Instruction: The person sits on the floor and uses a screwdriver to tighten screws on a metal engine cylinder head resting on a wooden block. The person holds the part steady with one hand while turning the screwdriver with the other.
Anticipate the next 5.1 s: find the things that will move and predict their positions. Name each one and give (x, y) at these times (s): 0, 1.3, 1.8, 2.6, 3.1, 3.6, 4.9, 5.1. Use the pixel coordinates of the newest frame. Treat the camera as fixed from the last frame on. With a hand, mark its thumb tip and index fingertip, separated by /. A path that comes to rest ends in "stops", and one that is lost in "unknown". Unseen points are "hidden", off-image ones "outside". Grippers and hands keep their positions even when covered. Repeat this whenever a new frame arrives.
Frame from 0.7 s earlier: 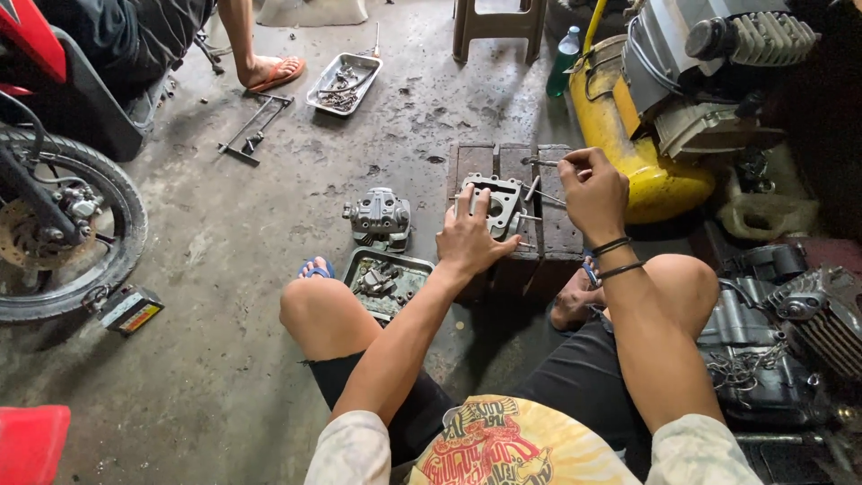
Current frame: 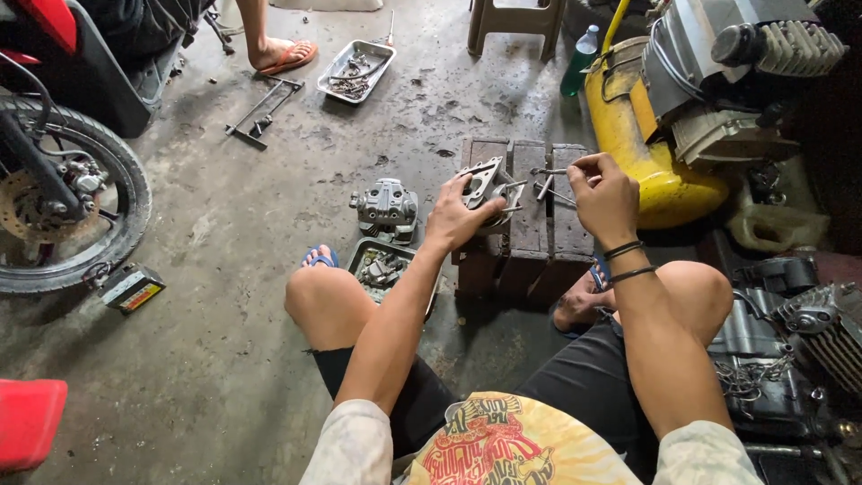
grey metal cylinder head with studs: (486, 189) (483, 184) (439, 182) (443, 181) (462, 191) (454, 189) (504, 211) (497, 222)
small metal screwdriver bit: (554, 171) (560, 166) (558, 158) (556, 165) (513, 193) (549, 189) hidden hidden
left hand: (503, 198)/(471, 176) (455, 168)/(466, 182) (395, 189)/(438, 191) (400, 186)/(437, 195) (420, 191)/(456, 207) (412, 191)/(447, 204) (474, 209)/(467, 195) (472, 221)/(467, 208)
right hand: (574, 171)/(577, 166) (575, 164)/(578, 163) (571, 165)/(578, 160) (564, 172)/(570, 163) (526, 197)/(523, 189) (555, 184)/(555, 181) (510, 239)/(507, 186) (507, 245)/(498, 193)

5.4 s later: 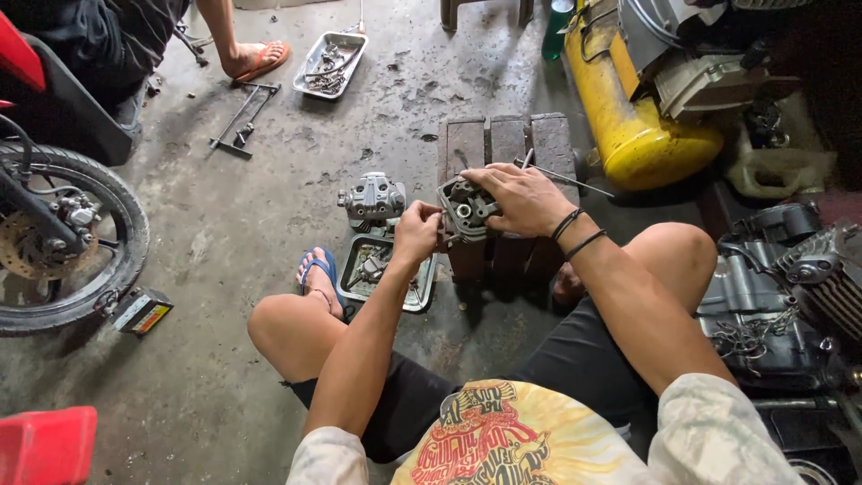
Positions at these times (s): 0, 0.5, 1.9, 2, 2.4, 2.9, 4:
grey metal cylinder head with studs: (469, 207) (475, 203) (488, 197) stops
left hand: (441, 215)/(443, 210) (455, 239)/(461, 235) (489, 232)/(470, 179) (487, 233)/(473, 186) (490, 231)/(472, 193) (487, 232)/(471, 182) (489, 232)/(469, 202)
right hand: (488, 221)/(466, 170) (482, 217)/(476, 155) (503, 167)/(502, 167) stops

